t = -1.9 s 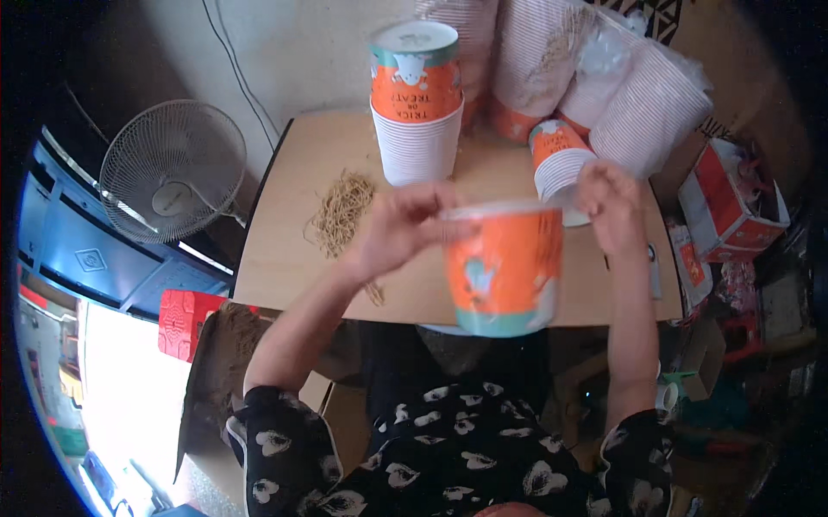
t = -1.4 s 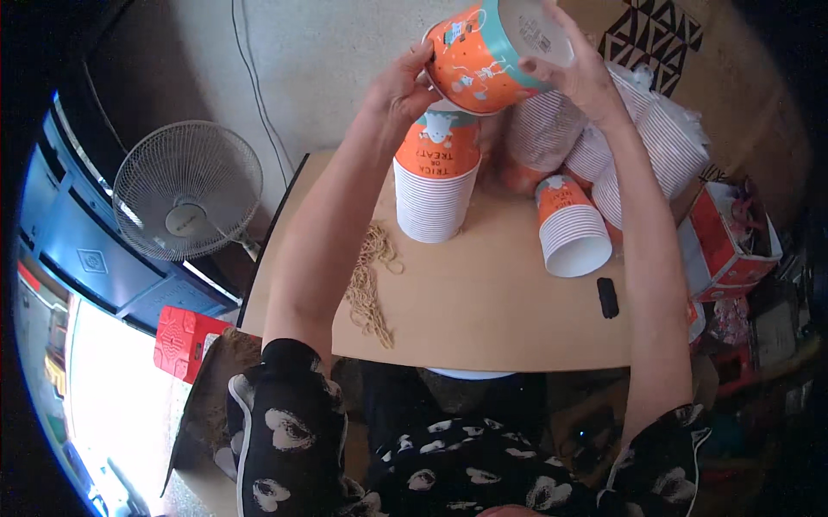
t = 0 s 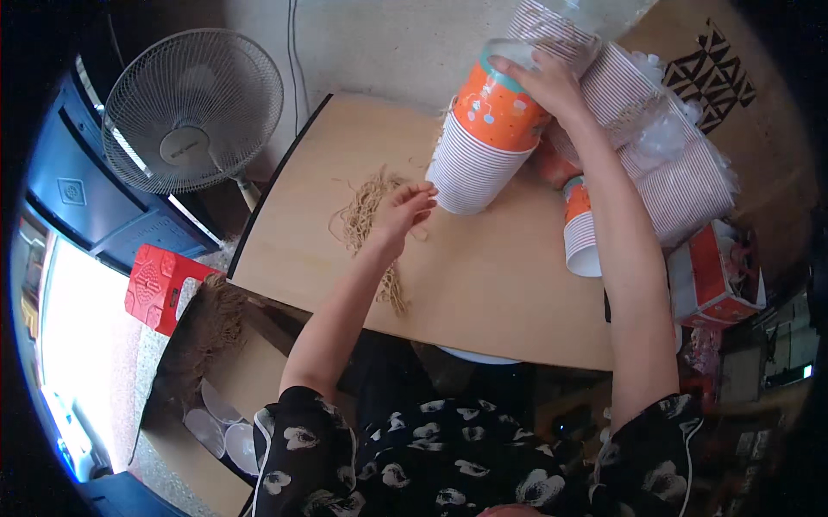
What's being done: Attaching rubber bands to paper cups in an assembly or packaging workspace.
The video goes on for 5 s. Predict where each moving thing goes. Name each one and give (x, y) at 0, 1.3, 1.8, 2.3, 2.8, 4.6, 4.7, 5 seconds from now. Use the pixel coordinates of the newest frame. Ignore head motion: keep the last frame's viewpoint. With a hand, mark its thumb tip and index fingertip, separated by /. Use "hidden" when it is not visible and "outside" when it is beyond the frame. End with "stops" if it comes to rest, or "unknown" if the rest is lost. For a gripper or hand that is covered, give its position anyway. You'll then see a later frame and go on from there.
orange Halloween paper bucket: (505, 98) (521, 144) stops
orange Halloween paper bucket: (586, 260) (597, 258) (609, 258) (606, 257) (550, 263) (519, 254) stops
piece of tan twine: hidden hidden hidden hidden hidden (577, 412) (580, 406) (570, 364)
left hand: (423, 193)/(429, 185) (598, 244)/(595, 236) (592, 245)/(590, 240) (592, 242)/(591, 229) (468, 288)/(472, 281) (386, 263)/(387, 246) (388, 262)/(390, 247) (528, 380)/(531, 360)
right hand: (491, 64)/(529, 57) (604, 240)/(600, 237) (604, 242)/(596, 239) (607, 256)/(598, 257) (544, 307)/(545, 299) (625, 396)/(617, 399) (619, 385)/(611, 384) (583, 364)/(574, 351)

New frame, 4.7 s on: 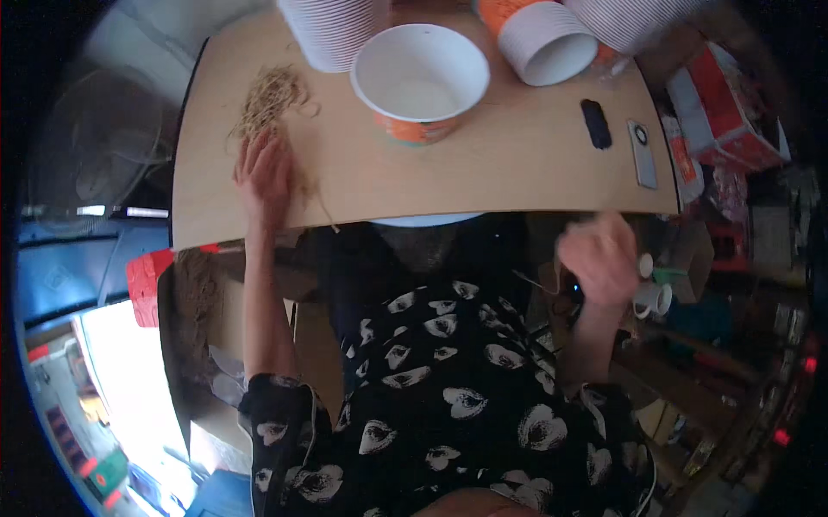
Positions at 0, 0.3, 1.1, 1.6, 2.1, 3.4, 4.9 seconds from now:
orange Halloween paper bucket: (420, 81) (420, 81) (420, 81) (420, 81) (425, 125) (403, 112) (390, 102)
piece of tan twine: (559, 278) (535, 213) (478, 252) (509, 205) (437, 148) (450, 163) (520, 137)
left hand: (285, 156)/(280, 140) (476, 245)/(476, 216) (465, 256)/(464, 250) (395, 128)/(400, 112) (406, 145)/(404, 133) (434, 169)/(440, 158) (506, 134)/(501, 156)
right hand: (617, 242)/(601, 241) (555, 210)/(537, 193) (487, 257)/(491, 259) (511, 215)/(513, 212) (446, 166)/(456, 154) (460, 172)/(462, 162) (545, 133)/(529, 126)

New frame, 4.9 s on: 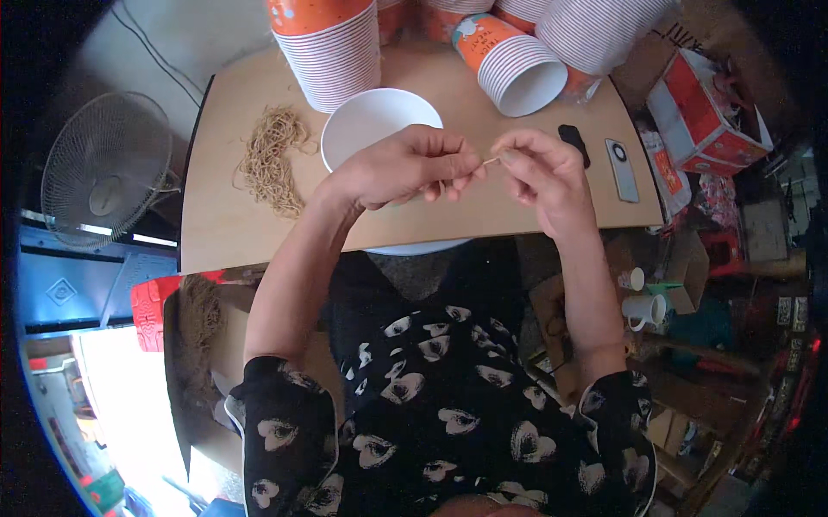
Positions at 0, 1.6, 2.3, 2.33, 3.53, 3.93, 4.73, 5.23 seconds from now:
piece of tan twine: (489, 162) (468, 176) (452, 178) (450, 177) (449, 173) (451, 173) (441, 181) (438, 187)
left hand: (476, 160)/(476, 181) (450, 181)/(452, 173) (437, 186)/(436, 177) (436, 184)/(434, 175) (443, 179)/(444, 176) (446, 184)/(445, 175) (433, 184)/(436, 177) (429, 187)/(428, 183)
right hand: (510, 156)/(497, 151) (484, 161)/(478, 163) (462, 168)/(453, 172) (464, 165)/(454, 168) (456, 178)/(458, 180) (463, 173)/(460, 175) (450, 177)/(443, 176) (445, 191)/(447, 189)

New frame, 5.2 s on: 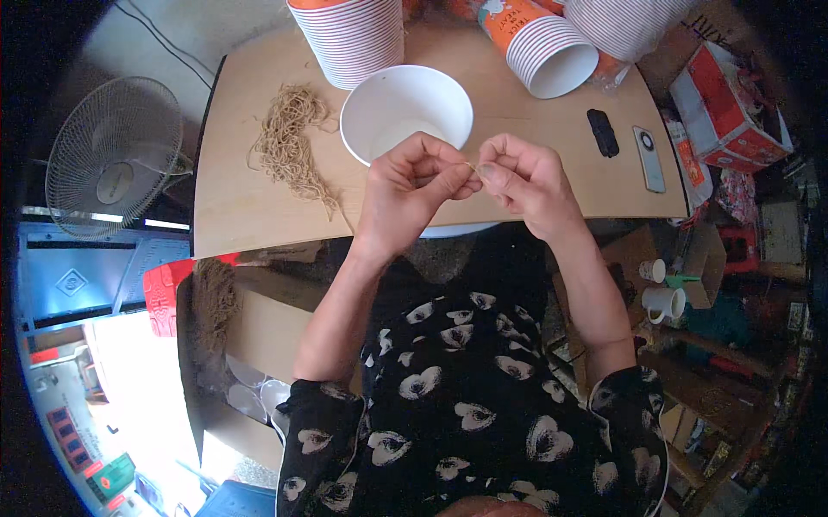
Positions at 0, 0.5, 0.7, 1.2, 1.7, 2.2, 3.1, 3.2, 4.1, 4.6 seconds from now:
piece of tan twine: (474, 168) (479, 167) (480, 168) (483, 165) (483, 164) (484, 170) (488, 179) (486, 177) (486, 169) (487, 164)
left hand: (464, 168)/(463, 163) (470, 169)/(468, 163) (468, 169)/(467, 164) (467, 168)/(467, 162) (471, 171)/(476, 153) (471, 171)/(473, 162) (474, 178)/(477, 175) (473, 177)/(477, 173) (470, 174)/(476, 166) (472, 172)/(479, 153)
right hand: (482, 172)/(483, 170) (484, 167)/(483, 166) (489, 166)/(487, 167) (502, 155)/(491, 154) (497, 162)/(493, 169) (495, 165)/(492, 171) (494, 178)/(493, 177) (495, 176)/(493, 175) (499, 157)/(495, 166) (510, 147)/(504, 153)

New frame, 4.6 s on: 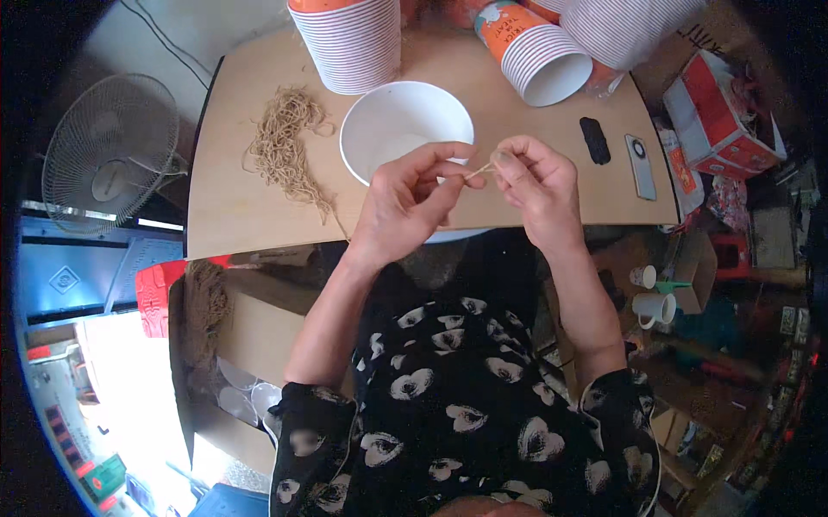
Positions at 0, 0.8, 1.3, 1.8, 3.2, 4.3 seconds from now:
orange Halloween paper bucket: (406, 133) (398, 130) (401, 136) (398, 118) (378, 118) (371, 128)
piece of tan twine: (479, 171) (557, 201) (558, 177) (515, 132) (447, 114) (419, 108)
left hand: (464, 178)/(471, 160) (436, 193)/(437, 183) (372, 194)/(372, 165) (497, 199)/(493, 170) (343, 152)/(344, 139) (374, 157)/(374, 148)
right hand: (501, 155)/(495, 160) (667, 221)/(666, 219) (668, 189)/(654, 175) (589, 148)/(577, 150) (449, 175)/(448, 158) (406, 165)/(411, 158)

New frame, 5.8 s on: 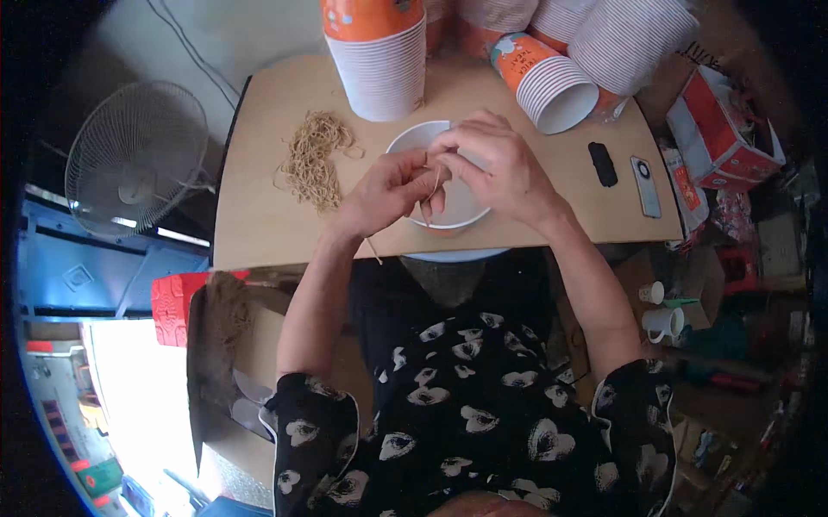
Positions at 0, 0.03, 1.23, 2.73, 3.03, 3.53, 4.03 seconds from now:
piece of tan twine: (437, 178) (436, 178) (439, 175) (455, 158) (456, 156) (454, 164) (446, 159)
left hand: (443, 174)/(444, 182) (443, 175)/(444, 184) (442, 186)/(451, 194) (442, 164)/(451, 173) (441, 166)/(445, 170) (439, 173)/(441, 165) (441, 172)/(439, 162)
right hand: (447, 163)/(444, 151) (446, 158)/(442, 147) (466, 211)/(469, 198) (477, 151)/(477, 153) (474, 152)/(472, 156) (462, 150)/(458, 155) (453, 159)/(451, 165)

